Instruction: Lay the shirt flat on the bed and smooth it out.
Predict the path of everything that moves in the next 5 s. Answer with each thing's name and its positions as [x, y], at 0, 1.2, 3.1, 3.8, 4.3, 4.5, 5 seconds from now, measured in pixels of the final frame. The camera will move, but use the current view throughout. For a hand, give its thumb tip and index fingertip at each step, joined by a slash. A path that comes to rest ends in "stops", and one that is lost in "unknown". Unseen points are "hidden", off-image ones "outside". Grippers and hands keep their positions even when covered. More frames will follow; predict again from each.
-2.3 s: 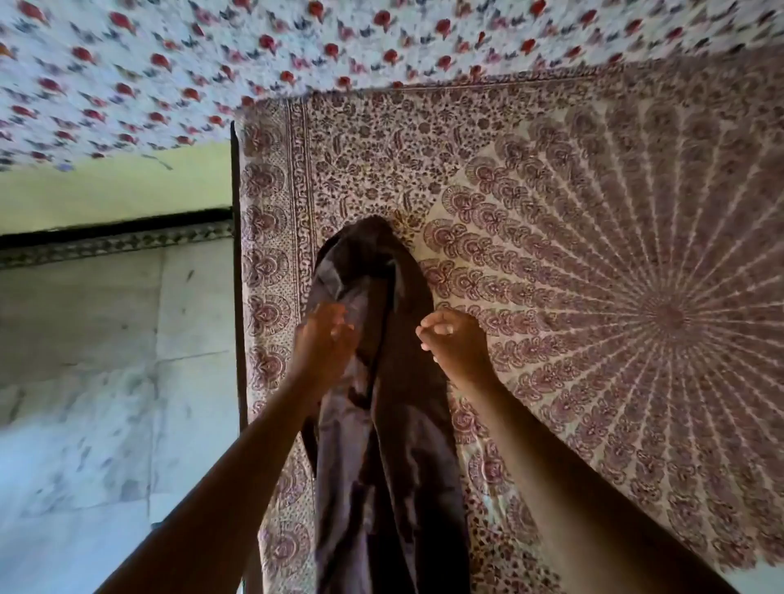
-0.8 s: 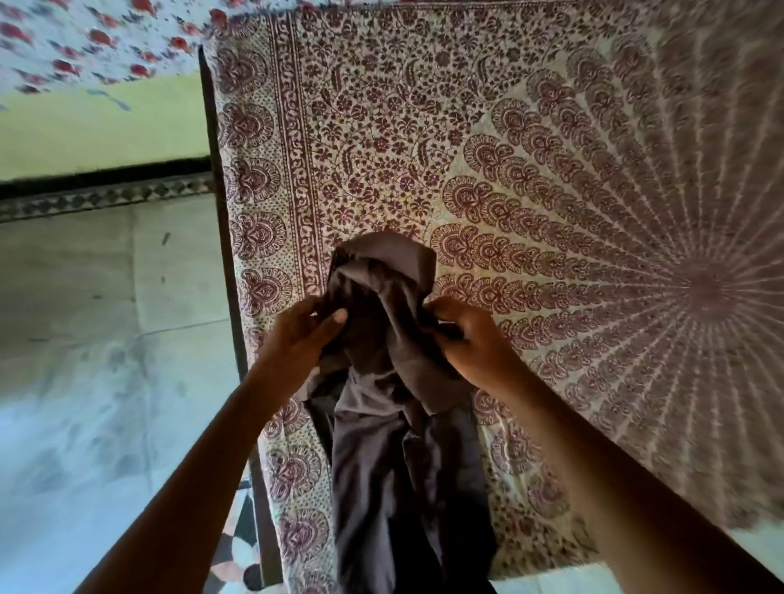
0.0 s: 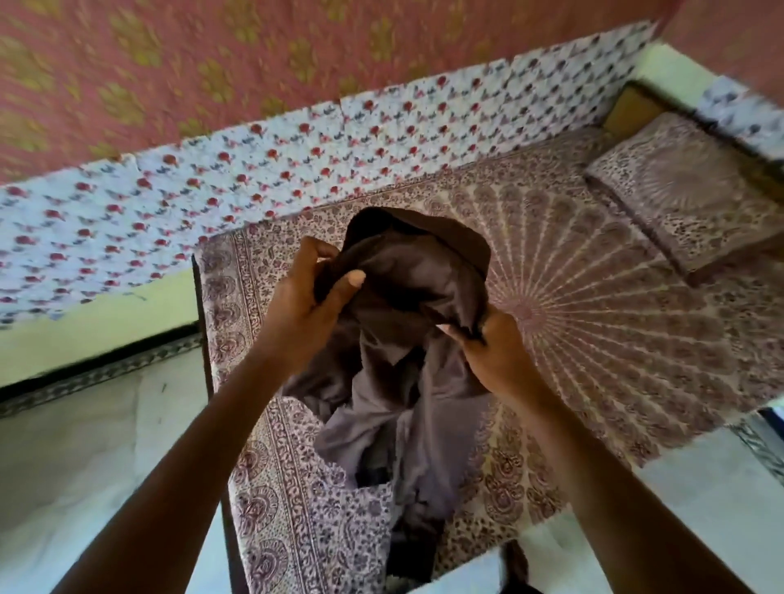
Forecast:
dark brown long-sleeved shirt: [398, 355] outside outside [540, 287] [474, 294] [470, 290] [467, 287]
left hand: [361, 277]/[337, 264] [619, 216]/[634, 142] [658, 339]/[682, 304] [431, 239]/[413, 240] [394, 272]/[385, 264] [390, 271]/[385, 256] [417, 262]/[410, 254]
right hand: [437, 321]/[452, 312] outside outside [574, 211]/[569, 214] [499, 227]/[497, 224] [488, 226]/[492, 224] [474, 244]/[473, 232]

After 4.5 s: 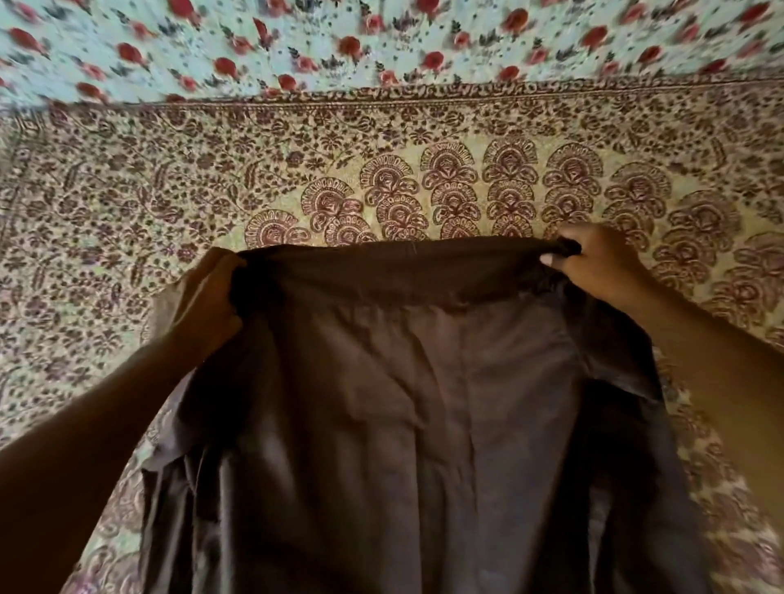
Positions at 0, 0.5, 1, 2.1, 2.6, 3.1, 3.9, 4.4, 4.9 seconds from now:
dark brown long-sleeved shirt: [410, 435] [405, 427] [411, 434] [402, 424] [409, 442] [419, 465] [417, 510] [416, 554] outside
left hand: [238, 313]/[245, 269] [307, 314]/[305, 285] [384, 292]/[387, 264] [368, 295]/[353, 252] [382, 306]/[366, 258] [408, 375]/[398, 329] [453, 492]/[423, 416] [490, 573]/[465, 506] outside
right hand: [543, 261]/[556, 259] [484, 302]/[494, 268] [442, 231]/[434, 229] [441, 284]/[462, 245] [478, 276]/[499, 238] [512, 354]/[535, 317] outside outside outside

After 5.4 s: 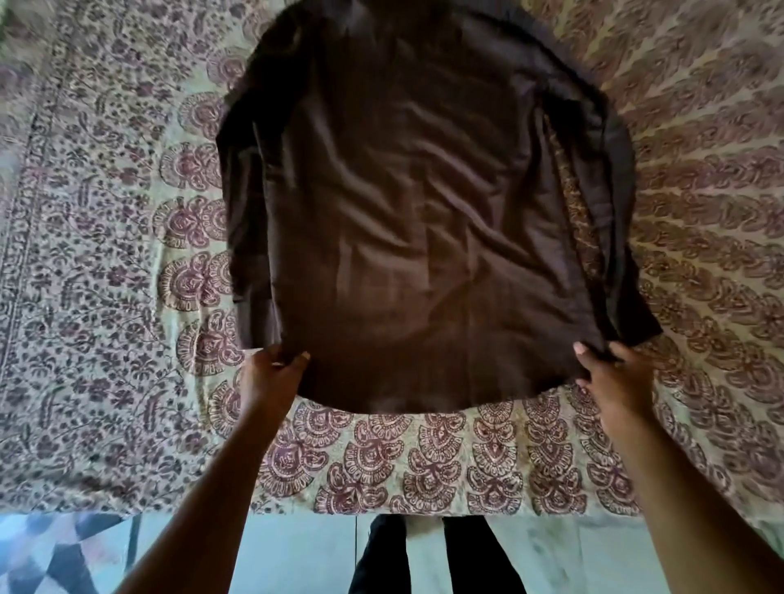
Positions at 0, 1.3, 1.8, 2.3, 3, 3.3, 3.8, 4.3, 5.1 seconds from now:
dark brown long-sleeved shirt: [423, 208] [406, 205] [410, 205] [408, 195] [407, 190] [406, 190] [413, 186] [412, 181] [411, 168]
left hand: [312, 355]/[305, 358] [372, 356]/[339, 283] [384, 328]/[347, 235] [384, 328]/[345, 234] [383, 329]/[344, 232] [385, 326]/[341, 230] [451, 235]/[413, 152] stops
right hand: [576, 345]/[581, 342] [414, 339]/[435, 295] [396, 269]/[400, 232] [456, 246]/[482, 209] [373, 216]/[377, 178] [497, 177]/[525, 156] [480, 152]/[491, 120] [481, 93]/[492, 69] [449, 189]/[457, 151]

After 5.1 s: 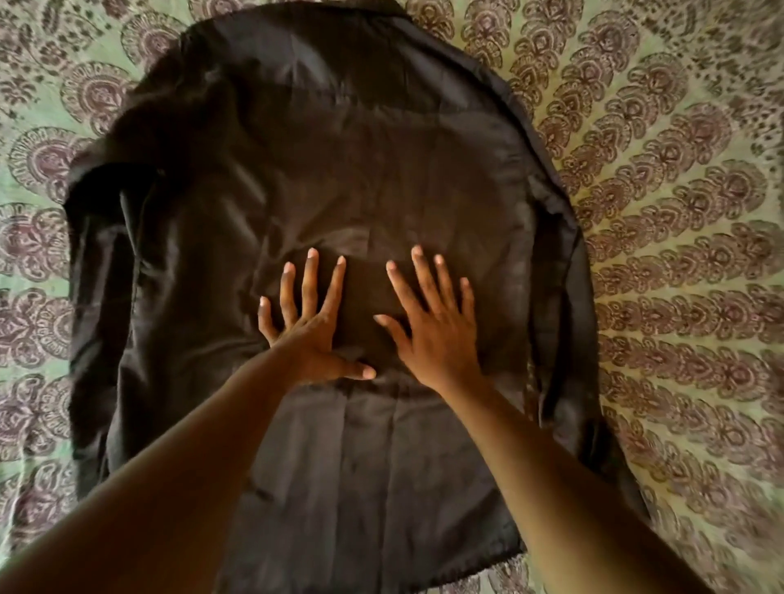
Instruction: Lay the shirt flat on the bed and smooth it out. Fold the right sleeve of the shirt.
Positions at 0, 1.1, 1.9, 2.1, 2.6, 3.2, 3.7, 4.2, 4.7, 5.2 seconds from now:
dark brown long-sleeved shirt: [337, 282] [329, 335] [312, 360] [311, 363] [321, 341] [356, 286] [349, 277] [349, 288] [434, 244] [463, 231]
left hand: [380, 377]/[341, 259] [277, 473]/[249, 412] [231, 536]/[206, 474] [292, 539]/[274, 469] [413, 403]/[428, 366] [445, 274]/[440, 233] [442, 275]/[438, 233] [451, 279]/[439, 238] [546, 237]/[561, 172] [534, 226]/[562, 176]
right hand: [383, 314]/[398, 264] [348, 479]/[372, 429] [404, 566]/[450, 516] [354, 534]/[372, 480] [448, 427]/[447, 379] [465, 247]/[462, 209] [587, 231]/[588, 222] [677, 228]/[679, 238] [695, 220]/[705, 216] [748, 272]/[754, 253]

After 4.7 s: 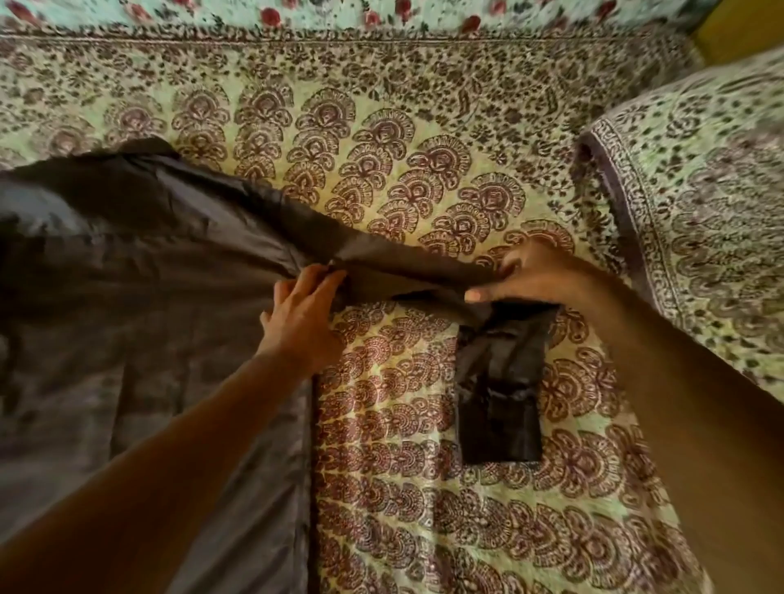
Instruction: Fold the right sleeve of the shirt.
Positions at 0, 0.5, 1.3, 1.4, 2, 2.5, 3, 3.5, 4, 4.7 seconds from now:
dark brown long-sleeved shirt: [147, 386] [170, 368] [184, 363] [199, 356] [231, 338] [218, 327] [219, 328] [267, 308] [280, 320] [275, 327]
left hand: [337, 337]/[339, 268] [322, 327]/[344, 271] [331, 315]/[353, 270] [348, 334]/[360, 280] [507, 225]/[506, 213] [390, 239]/[405, 239] [383, 252]/[408, 234] [413, 230]/[410, 212] [522, 291]/[501, 250] [518, 281]/[512, 254]
right hand: [466, 302]/[497, 289] [548, 346]/[550, 323] [638, 286]/[661, 278] [642, 298]/[658, 285] [665, 252]/[668, 238] [648, 266]/[655, 250] [636, 276]/[650, 267] [643, 282]/[651, 223] [644, 286]/[665, 234] [601, 290]/[595, 263]

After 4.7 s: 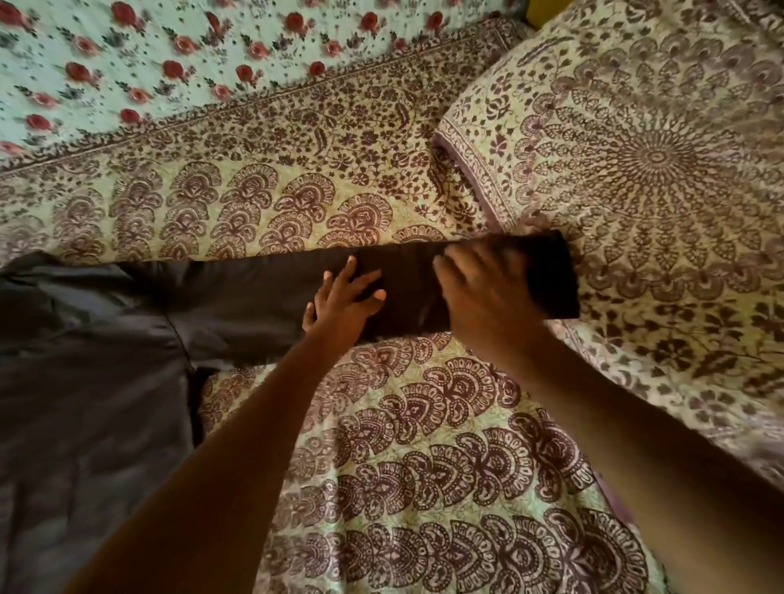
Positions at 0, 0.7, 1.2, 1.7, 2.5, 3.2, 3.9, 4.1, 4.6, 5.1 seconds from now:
dark brown long-sleeved shirt: [104, 410] [19, 502] [2, 489] [5, 487] [16, 452] [81, 399] [129, 388] [155, 375] [139, 380] [37, 457]
left hand: [390, 293]/[384, 267] [114, 383]/[100, 351] [120, 380]/[94, 350] [118, 379]/[94, 348] [197, 332]/[200, 299] [245, 331]/[235, 290] [350, 334]/[346, 284] [376, 340]/[359, 287] [378, 341]/[365, 289] [168, 383]/[169, 352]
right hand: [451, 282]/[444, 257] [122, 348]/[124, 308] [172, 298]/[207, 261] [208, 278]/[239, 242] [233, 320]/[245, 284] [259, 302]/[277, 266] [371, 301]/[373, 262] [416, 301]/[420, 262] [426, 298]/[445, 258] [322, 307]/[343, 271]

